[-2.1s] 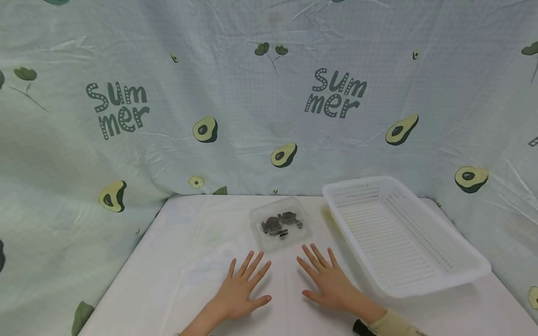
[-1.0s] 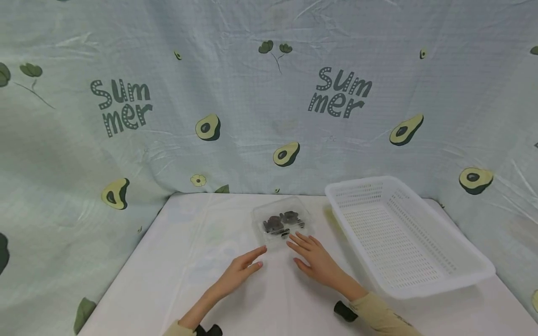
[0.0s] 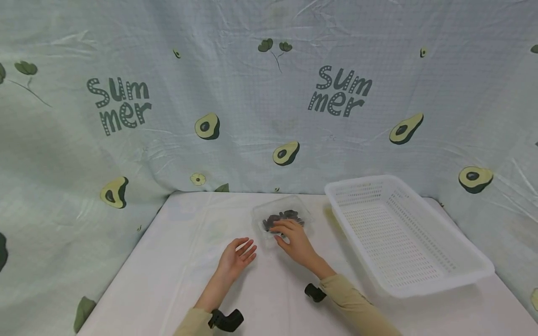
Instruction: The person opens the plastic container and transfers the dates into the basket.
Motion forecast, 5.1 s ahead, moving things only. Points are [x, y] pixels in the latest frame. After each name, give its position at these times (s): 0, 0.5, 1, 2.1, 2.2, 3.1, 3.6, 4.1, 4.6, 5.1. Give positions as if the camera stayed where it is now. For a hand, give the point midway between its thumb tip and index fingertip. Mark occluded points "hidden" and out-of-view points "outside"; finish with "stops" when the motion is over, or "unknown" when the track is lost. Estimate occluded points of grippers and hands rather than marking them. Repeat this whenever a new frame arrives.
left hand: [243, 238] [250, 236] [256, 236] [260, 238] [260, 239] [259, 240] [258, 238] stops
right hand: [269, 234] [264, 236] [262, 239] [262, 239] [262, 238] [263, 236] [266, 237] [292, 225] [304, 222] [305, 212]

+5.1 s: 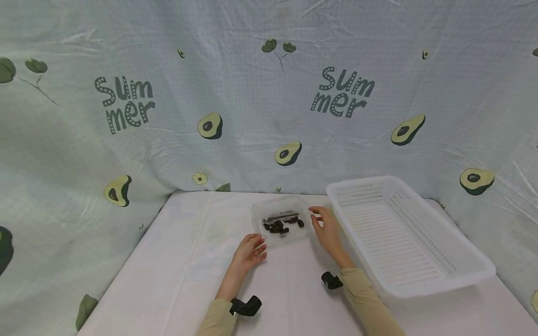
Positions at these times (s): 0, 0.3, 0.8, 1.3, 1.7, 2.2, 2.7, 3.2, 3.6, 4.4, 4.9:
clear plastic clamshell container: [282, 219] [282, 219] [281, 214] [281, 211] stops
right hand: [306, 212] [307, 202] [314, 175] [314, 166] [313, 165] [300, 180] [283, 207] [277, 225] [275, 229] stops

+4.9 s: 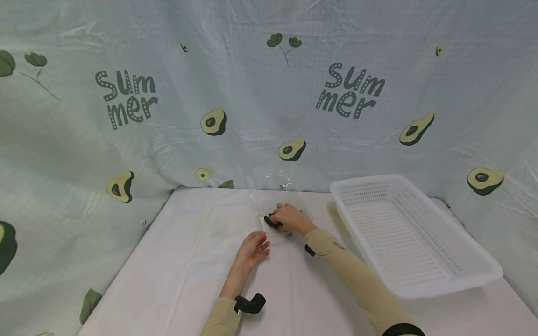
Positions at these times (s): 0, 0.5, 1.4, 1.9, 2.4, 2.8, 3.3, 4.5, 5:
dark brown date: [277, 225] [276, 223] [291, 205] [312, 205] [344, 205] [370, 197] [382, 199] [374, 207] [374, 207]
right hand: [275, 227] [275, 223] [286, 204] [309, 205] [340, 207] [365, 198] [378, 200] [379, 204] [366, 203]

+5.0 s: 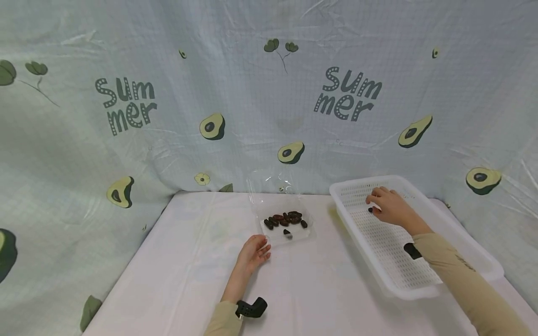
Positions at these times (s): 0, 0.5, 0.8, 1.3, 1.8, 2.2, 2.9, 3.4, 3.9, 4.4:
right hand: [366, 206] [338, 203] [319, 200] [292, 197] [275, 210] [269, 222] [263, 229] [266, 229] [266, 225] [271, 220]

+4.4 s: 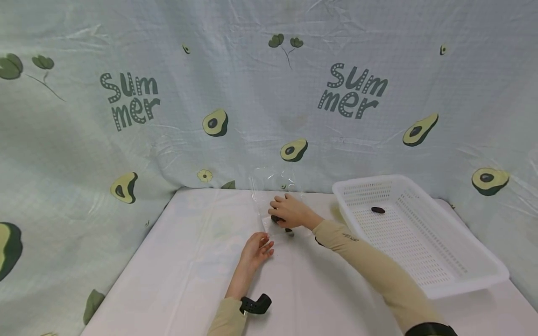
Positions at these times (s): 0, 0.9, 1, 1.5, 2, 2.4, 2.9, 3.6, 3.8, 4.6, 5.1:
dark brown date: [275, 218] [307, 209] [313, 208] [358, 203] [388, 199] [394, 197] [390, 204] [394, 217] stops
right hand: [272, 218] [299, 210] [305, 209] [350, 204] [380, 199] [386, 198] [384, 202] [384, 202] [379, 199] [338, 197] [298, 202]

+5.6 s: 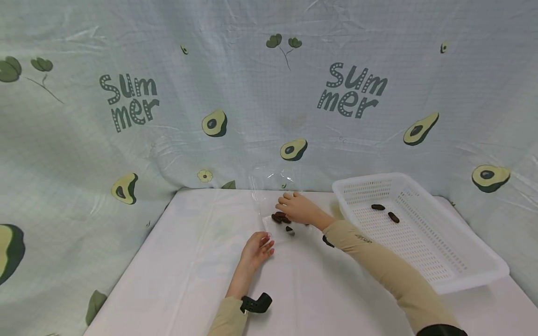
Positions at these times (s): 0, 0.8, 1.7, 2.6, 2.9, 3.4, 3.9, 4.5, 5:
dark brown date: [277, 218] [277, 218] [278, 220] [282, 215] [286, 212] [306, 207] [349, 207] [387, 202] [387, 205]
right hand: [278, 211] [273, 219] [272, 220] [277, 216] [280, 212] [299, 207] [341, 208] [380, 203] [381, 205]

